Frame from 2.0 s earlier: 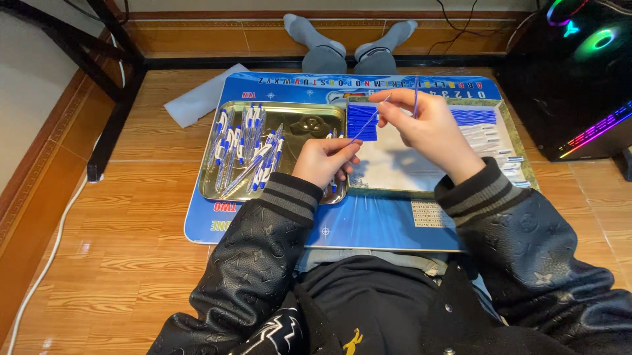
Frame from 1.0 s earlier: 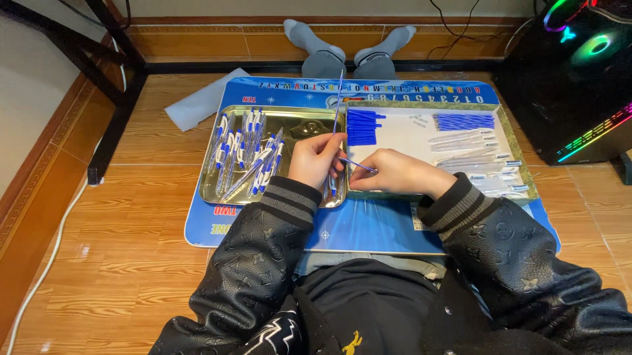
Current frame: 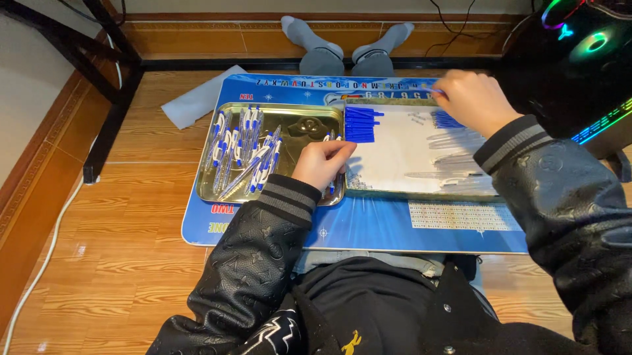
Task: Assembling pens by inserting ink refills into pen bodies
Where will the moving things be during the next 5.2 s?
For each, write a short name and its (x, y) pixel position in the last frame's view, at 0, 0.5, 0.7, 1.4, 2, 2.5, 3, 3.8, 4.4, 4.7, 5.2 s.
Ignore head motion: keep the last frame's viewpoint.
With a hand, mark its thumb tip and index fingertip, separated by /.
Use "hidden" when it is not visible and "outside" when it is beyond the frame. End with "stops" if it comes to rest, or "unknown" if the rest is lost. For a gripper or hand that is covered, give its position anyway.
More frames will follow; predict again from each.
blue ink refill: (434, 91) (432, 103) (432, 108) (428, 127) stops
clear pen body with white clip: hidden hidden hidden hidden hidden (324, 155) (322, 152) (321, 150) (317, 146) stops
left hand: (351, 150)/(355, 149) (350, 149)/(355, 151) (350, 149)/(355, 152) (332, 148)/(337, 141) (329, 155)/(334, 147) (321, 156)/(326, 147) (323, 153)/(322, 145) (324, 156)/(316, 144) (319, 148)/(315, 129) (322, 145)/(322, 128) (326, 137)/(327, 128)
right hand: (440, 93)/(443, 93) (459, 114)/(464, 110) (463, 116)/(471, 111) (421, 135)/(419, 132) (423, 135)/(419, 134) stops

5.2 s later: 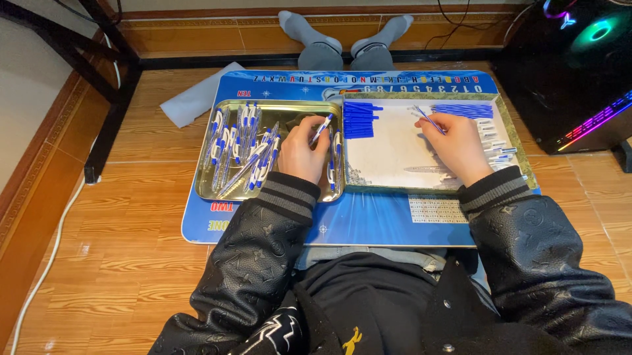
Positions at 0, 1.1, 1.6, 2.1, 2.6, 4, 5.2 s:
blue ink refill: (430, 120) (430, 121) (430, 121) (431, 121) (430, 121) (372, 139) (379, 121)
clear pen body with white clip: (316, 137) (314, 131) (316, 132) (316, 131) (317, 132) (337, 129) (342, 133)
left hand: (323, 132)/(324, 123) (309, 116)/(303, 106) (309, 116)/(304, 108) (311, 116)/(302, 112) (316, 116)/(302, 116) (329, 120)/(329, 121) (345, 133)/(342, 127)
right hand: (425, 127)/(420, 124) (423, 126)/(417, 127) (423, 126)/(417, 127) (425, 126)/(419, 127) (424, 126)/(418, 127) (350, 132)/(337, 124) (367, 111)/(349, 116)

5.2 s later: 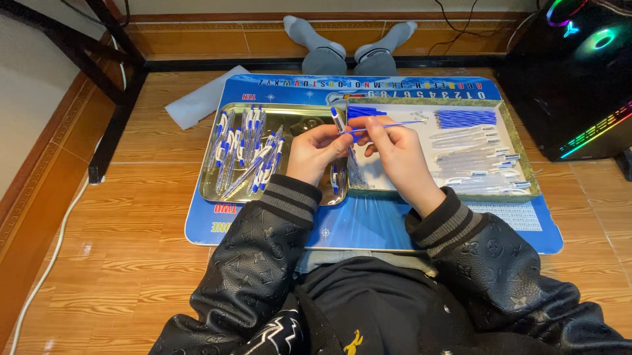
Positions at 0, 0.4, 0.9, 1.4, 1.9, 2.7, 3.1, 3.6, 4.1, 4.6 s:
blue ink refill: (383, 126) (389, 111) (432, 68) (360, 101) (352, 106) (354, 111) (354, 109) (354, 108) (362, 97) (373, 134)
clear pen body with white clip: (346, 137) (352, 156) (357, 164) (356, 165) (357, 165) (356, 165) (356, 164) (356, 164) (352, 154) (329, 125)
blue pen plunger: hidden hidden (384, 99) (362, 108) (359, 111) (359, 108) (359, 107) (359, 107) hidden hidden
left hand: (348, 138)/(346, 131) (357, 150)/(354, 142) (358, 151)/(368, 155) (360, 152)/(365, 156) (360, 153)/(366, 156) (360, 151)/(365, 155) (360, 151)/(365, 155) (359, 150)/(364, 155) (351, 142)/(357, 141) (309, 116)/(310, 108)
right hand: (371, 117)/(353, 121) (365, 114)/(350, 115) (393, 72)/(376, 89) (358, 107)/(355, 104) (360, 110)/(356, 107) (367, 112)/(363, 110) (367, 111)/(364, 110) (366, 110)/(364, 108) (365, 104)/(366, 100) (352, 146)/(343, 129)

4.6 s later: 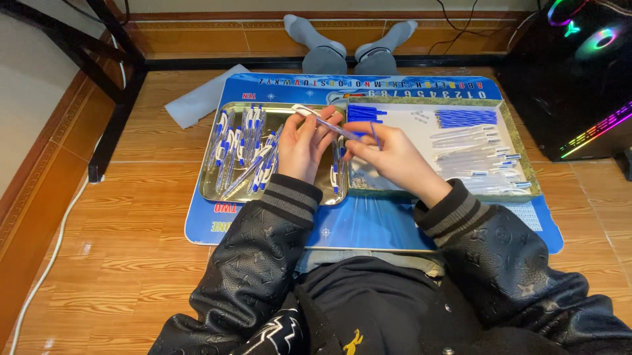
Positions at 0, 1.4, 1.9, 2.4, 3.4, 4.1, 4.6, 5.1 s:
blue ink refill: (375, 135) (531, 30) (496, 122) (511, 154) (503, 159) (435, 115) (368, 170) (364, 170)
clear pen body with white clip: (331, 125) (448, 24) (481, 120) (494, 158) (475, 176) hidden hidden hidden
blue ink refill: hidden (361, 121) (357, 116) (361, 118) (363, 122) (380, 133) (355, 107) (351, 104)
left hand: (311, 117)/(312, 109) (353, 147)/(362, 141) (351, 146)/(359, 141) (353, 148)/(361, 142) (354, 150)/(361, 145) (361, 157)/(364, 151) (345, 139)/(347, 135) (342, 136)/(347, 132)
right hand: (354, 147)/(345, 129) (481, 23)/(471, 10) (482, 128)/(487, 101) (498, 170)/(499, 156) (486, 178)/(491, 172) (399, 115)/(388, 111) (361, 189)/(359, 185) (362, 189)/(360, 188)

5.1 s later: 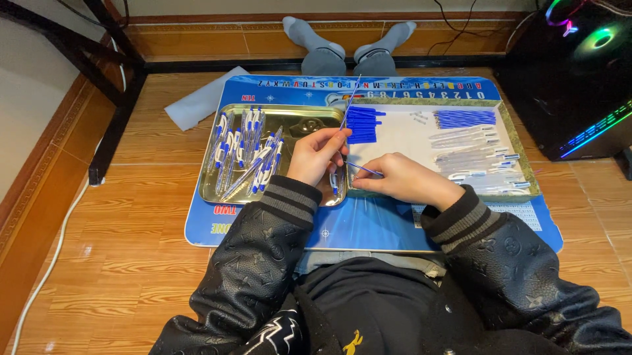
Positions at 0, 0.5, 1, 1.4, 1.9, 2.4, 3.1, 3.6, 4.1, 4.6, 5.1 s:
blue ink refill: (363, 169) (362, 170) (362, 165) (363, 164) (395, 119) (450, 93) (478, 111) (478, 105) (480, 105) (469, 110) (471, 109)
blue ink refill: (351, 103) (352, 103) (352, 103) (352, 102) (367, 125) (459, 105) (461, 114) hidden hidden hidden hidden
clear pen with white and blue top: (334, 170) (334, 170) (334, 170) (334, 170) (334, 170) (334, 170) (334, 170) (334, 170) (334, 170) (333, 160) (321, 151)
left hand: (342, 134)/(346, 131) (342, 134)/(348, 132) (342, 134)/(348, 132) (342, 134)/(348, 131) (361, 150)/(364, 147) (352, 143)/(363, 148) (352, 143)/(363, 148) (342, 140)/(350, 142) (333, 150)/(329, 136) (336, 158)/(331, 139) (320, 157)/(315, 137)
right hand: (362, 187)/(359, 187) (358, 187)/(360, 187) (361, 181)/(359, 184) (360, 178)/(358, 179) (367, 128)/(363, 122) (447, 101)/(448, 96) (473, 118)/(477, 112) (476, 110)/(480, 107) (475, 103)/(451, 111) (462, 106)/(449, 134) (461, 105)/(445, 132)

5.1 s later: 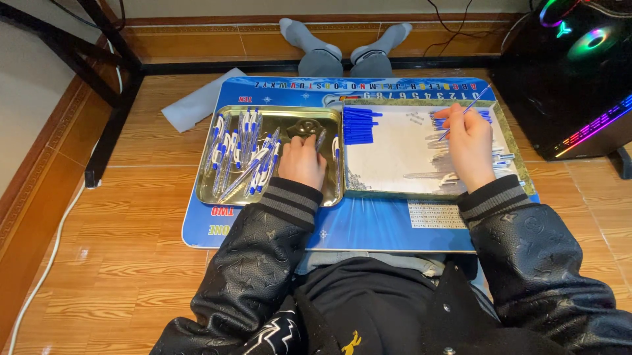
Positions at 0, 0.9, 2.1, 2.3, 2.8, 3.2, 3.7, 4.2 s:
blue ink refill: (466, 109) (466, 110) (466, 110) (466, 111) (467, 111) (466, 110) (466, 111) (447, 117)
clear pen with white and blue top: (318, 153) (321, 131) (326, 114) (326, 123) (322, 132) (312, 124) (317, 131) (327, 138)
left hand: (317, 158)/(312, 139) (313, 123)/(318, 121) (293, 112)/(320, 108) (305, 118)/(323, 118) (321, 126)/(320, 110) (305, 119)/(320, 111) (312, 119)/(320, 114) (319, 121)/(325, 117)
right hand: (456, 106)/(441, 133) (457, 104)/(440, 129) (456, 105)/(439, 130) (457, 106)/(439, 130) (457, 106)/(439, 129) (458, 106)/(438, 127) (458, 105)/(436, 122) (441, 107)/(419, 123)

